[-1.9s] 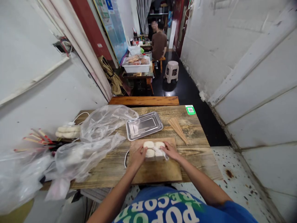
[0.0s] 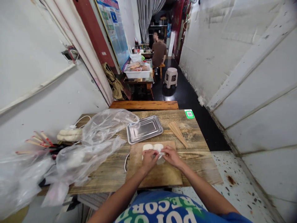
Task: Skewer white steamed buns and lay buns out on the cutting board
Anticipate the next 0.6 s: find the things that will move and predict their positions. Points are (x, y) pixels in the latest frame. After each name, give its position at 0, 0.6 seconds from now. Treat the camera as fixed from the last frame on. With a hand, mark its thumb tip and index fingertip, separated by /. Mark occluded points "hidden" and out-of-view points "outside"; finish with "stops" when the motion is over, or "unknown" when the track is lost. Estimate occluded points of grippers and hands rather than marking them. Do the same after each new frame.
right hand: (163, 154)/(162, 152) (159, 158)/(157, 156)

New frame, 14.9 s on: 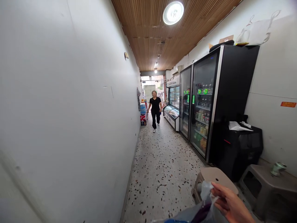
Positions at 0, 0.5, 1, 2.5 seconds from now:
plastic bag with purple and blue items: (197, 211) (166, 159) (176, 149) (198, 126)
right hand: (210, 183)/(219, 193) (185, 147)/(188, 151) (186, 139)/(188, 144) (214, 134)/(213, 137)

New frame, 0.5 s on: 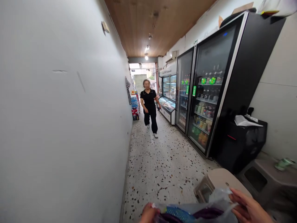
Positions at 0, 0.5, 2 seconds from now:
plastic bag with purple and blue items: (193, 212) (188, 163) (210, 126)
right hand: (228, 188)/(232, 191) (205, 151)/(209, 160) (233, 136)/(231, 140)

